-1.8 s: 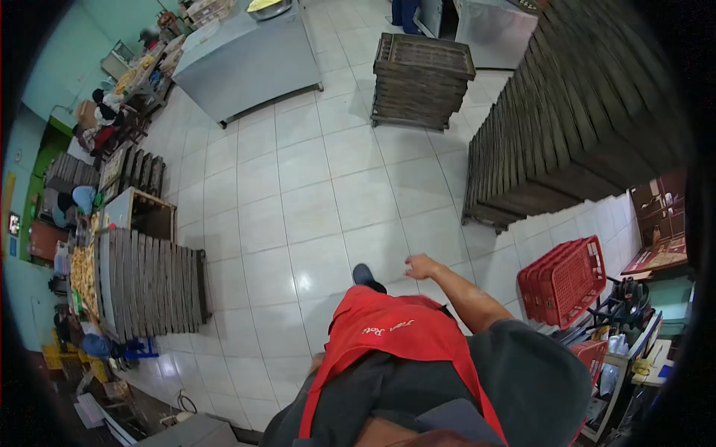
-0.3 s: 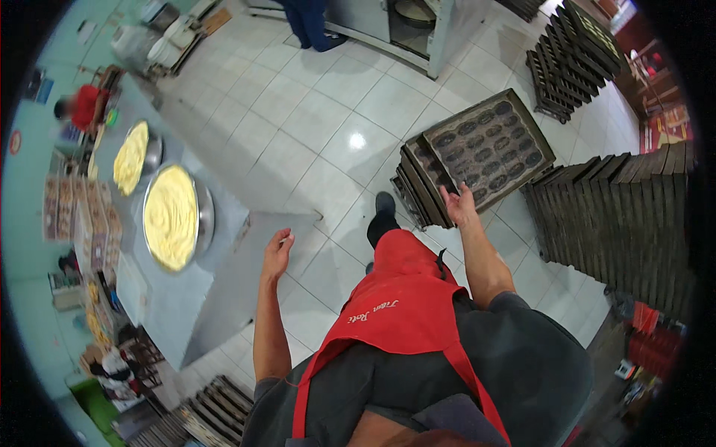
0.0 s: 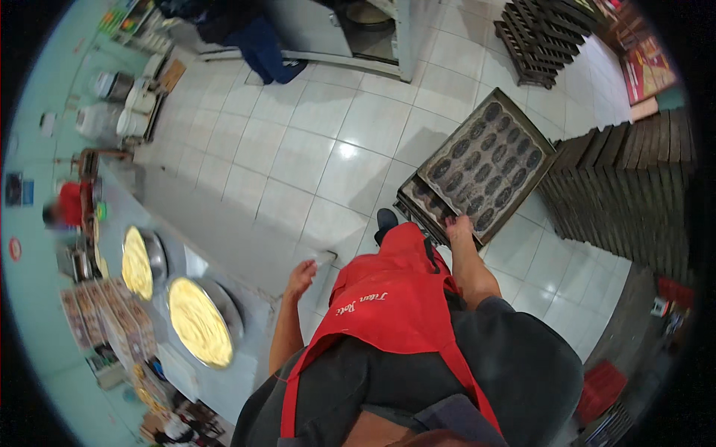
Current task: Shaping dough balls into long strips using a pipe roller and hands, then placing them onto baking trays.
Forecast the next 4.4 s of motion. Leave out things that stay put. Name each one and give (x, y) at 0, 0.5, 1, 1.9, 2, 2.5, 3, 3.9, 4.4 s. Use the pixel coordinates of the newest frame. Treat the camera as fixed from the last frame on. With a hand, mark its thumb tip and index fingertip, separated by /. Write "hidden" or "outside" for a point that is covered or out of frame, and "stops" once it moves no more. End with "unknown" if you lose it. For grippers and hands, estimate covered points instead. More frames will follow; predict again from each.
dark baking tray: (486, 165) (495, 159) (443, 40) outside stops
left hand: (315, 263)/(315, 261) (272, 210)/(274, 213) (284, 81)/(285, 81) outside/(292, 1) outside outside outside outside outside
right hand: (464, 213)/(460, 213) (476, 223)/(473, 219) (449, 108)/(449, 110) outside outside outside outside outside outside

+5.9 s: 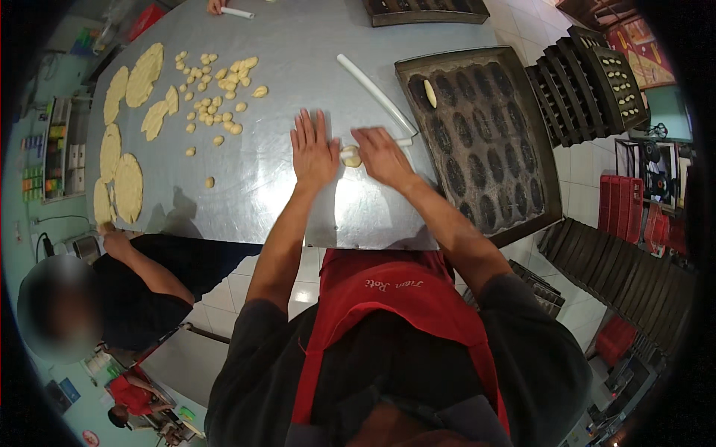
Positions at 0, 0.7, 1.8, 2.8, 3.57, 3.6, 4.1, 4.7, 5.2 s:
white pipe roller: (358, 148) (389, 122) (389, 122) (353, 157) (402, 122) (402, 122) (402, 122) (402, 122) (395, 112)
dough piece: (351, 158) (357, 164) (371, 131) (452, 87) stops
dough piece: hidden hidden (303, 158) (351, 164) (353, 177) (350, 176) (402, 126) (481, 56) (472, 81)
dough piece: hidden hidden hidden hidden hidden hidden hidden (261, 136) (358, 161)
left hand: (339, 141)/(327, 114) (356, 193)/(357, 168) (310, 160)/(306, 150) (342, 138)/(332, 107) (354, 208)/(355, 188) (353, 207)/(354, 189) (234, 74)/(234, 62) (261, 133)/(257, 128) (357, 172)/(354, 159)
right hand: (364, 154)/(357, 137) (371, 177)/(362, 160) (392, 140)/(395, 131) (364, 154)/(361, 139) (371, 190)/(363, 177) (366, 180)/(359, 168) (336, 161)/(345, 133) (469, 74)/(483, 73) (399, 134)/(404, 115)

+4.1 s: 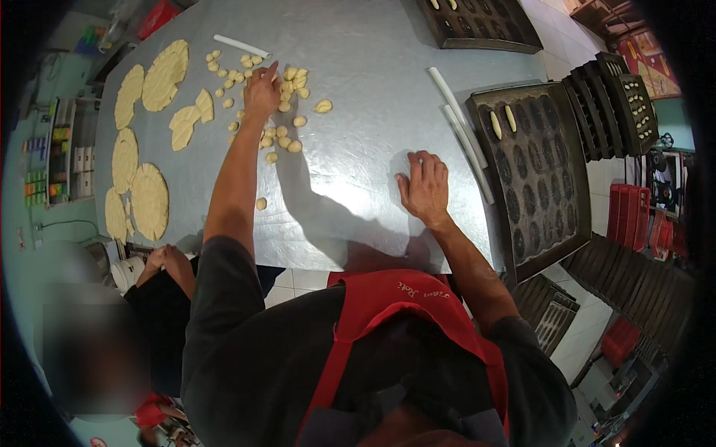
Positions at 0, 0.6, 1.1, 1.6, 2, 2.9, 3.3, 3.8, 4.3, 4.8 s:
white pipe roller: (470, 153) (470, 153) (463, 142) (437, 171) (427, 181) (471, 158) (471, 158) (471, 158) (468, 158) (454, 162)
dough piece: (473, 159) (550, 100) (530, 115) stops
dough piece: hidden (312, 154) (417, 185) (422, 190) (416, 187) hidden hidden (483, 134) (546, 115) (546, 115)
dough piece: hidden hidden hidden hidden hidden hidden hidden (329, 162) (401, 199) (413, 186)
left hand: (278, 82)/(277, 68) (315, 151)/(310, 146) (420, 198)/(418, 185) (423, 217)/(428, 188) (407, 162)/(400, 131) (409, 227)/(413, 212) (291, 93)/(289, 83) (338, 156)/(331, 151) (404, 203)/(402, 184) (417, 219)/(420, 195)
right hand: (399, 186)/(410, 158) (536, 115)/(546, 113) (461, 161)/(468, 143) (443, 185)/(446, 172) (434, 182)/(432, 163) (414, 191)/(409, 172) (399, 189)/(409, 161) (494, 150)/(499, 142) (474, 157)/(476, 137) (458, 172)/(457, 157)

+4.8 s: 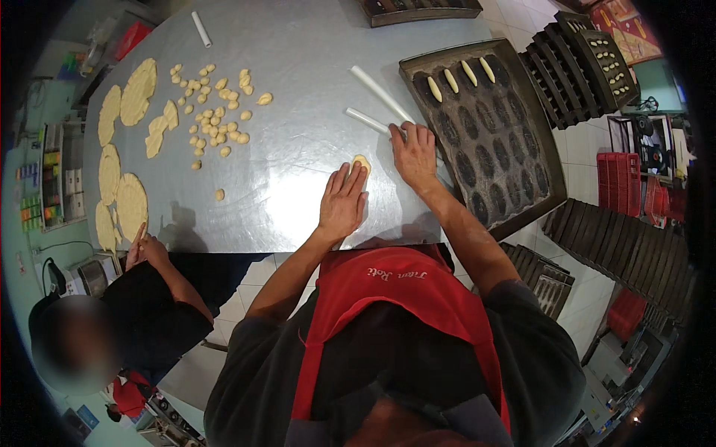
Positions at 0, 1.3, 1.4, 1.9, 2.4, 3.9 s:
white pipe roller: (388, 132) (402, 134) (402, 134) (402, 134) (402, 134) (402, 127)
dough piece: (360, 164) hidden hidden (362, 192) (515, 36) (496, 66)
dough piece: (264, 99) (264, 99) (264, 99) (275, 103) (292, 196) (364, 166)
left hand: (363, 195)/(363, 171) (358, 197)/(356, 183) (335, 181)/(333, 174) (279, 104)/(275, 97) (295, 196)/(286, 187) (363, 174)/(359, 153)
right hand: (400, 142)/(395, 127) (358, 163)/(357, 160) (344, 169)/(344, 150) (351, 188)/(353, 167) (510, 48)/(522, 46) (389, 136)/(389, 116)

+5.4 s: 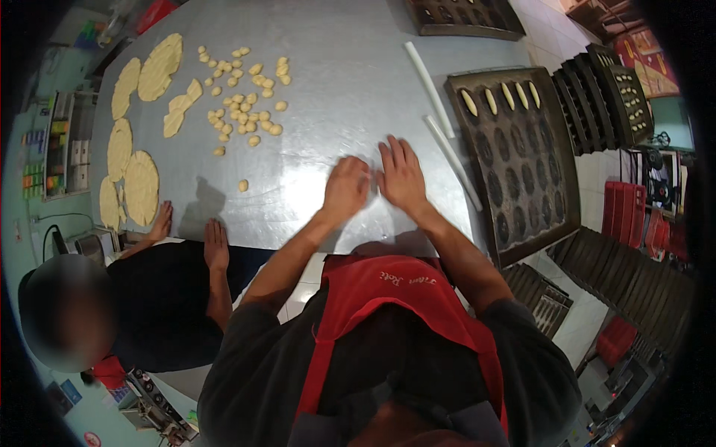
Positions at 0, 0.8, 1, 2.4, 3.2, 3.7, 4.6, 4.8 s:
white pipe roller: (454, 162) (454, 162) (454, 162) (454, 162) (454, 162) (454, 162) (405, 210) (435, 166)
dough piece: hidden (449, 145) (481, 138) stops
dough piece: hidden (332, 137) (369, 166) (393, 188) (392, 202) (502, 135) stops
dough piece: hidden hidden hidden hidden hidden (327, 177) (394, 187) (394, 183)
left hand: (364, 177)/(363, 172) (332, 136)/(326, 124) (372, 167)/(369, 157) (390, 214)/(392, 195) (271, 59)/(264, 52) (330, 178)/(327, 163) (389, 208)/(384, 177) (397, 212)/(397, 185)
right hand: (382, 175)/(385, 146) (451, 165)/(462, 154) (486, 150)/(493, 142) (406, 198)/(401, 187) (398, 208)/(399, 193) (505, 147)/(517, 137) (402, 213)/(408, 195) (422, 181)/(428, 167)

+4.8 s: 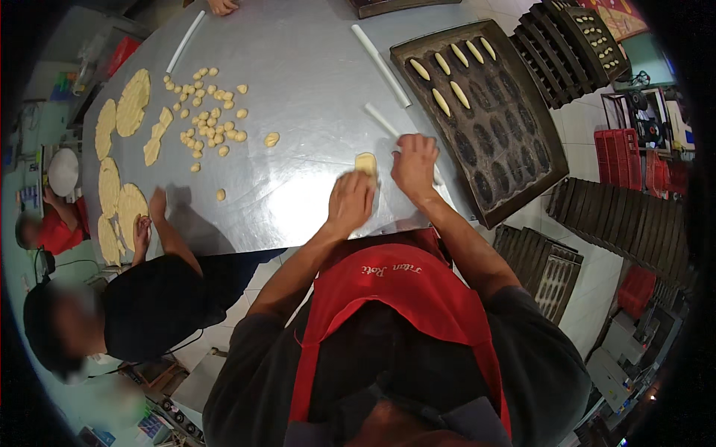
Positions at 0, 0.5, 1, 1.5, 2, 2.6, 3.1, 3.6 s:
white pipe roller: (401, 139) (421, 121) (421, 121) (421, 121) (403, 127) (379, 174) (406, 115) (406, 115)
dough piece: (365, 164) (361, 175) (357, 185) (514, 66) (476, 86) stops
dough piece: (272, 139) (272, 139) (273, 150) (313, 170) (372, 155) (366, 156) (365, 168) hidden
left hand: (373, 191)/(368, 165) (353, 199)/(353, 175) (286, 151)/(278, 148) (316, 171)/(309, 163) (368, 171)/(368, 150) (373, 201)/(367, 169) (373, 202)/(370, 179) (225, 123)/(221, 114)
right hand: (393, 158)/(396, 143) (356, 162)/(359, 146) (349, 183)/(353, 157) (495, 78)/(501, 78) (411, 142)/(408, 126) (388, 179)/(391, 164) (385, 178)/(374, 166) (346, 163)/(350, 133)

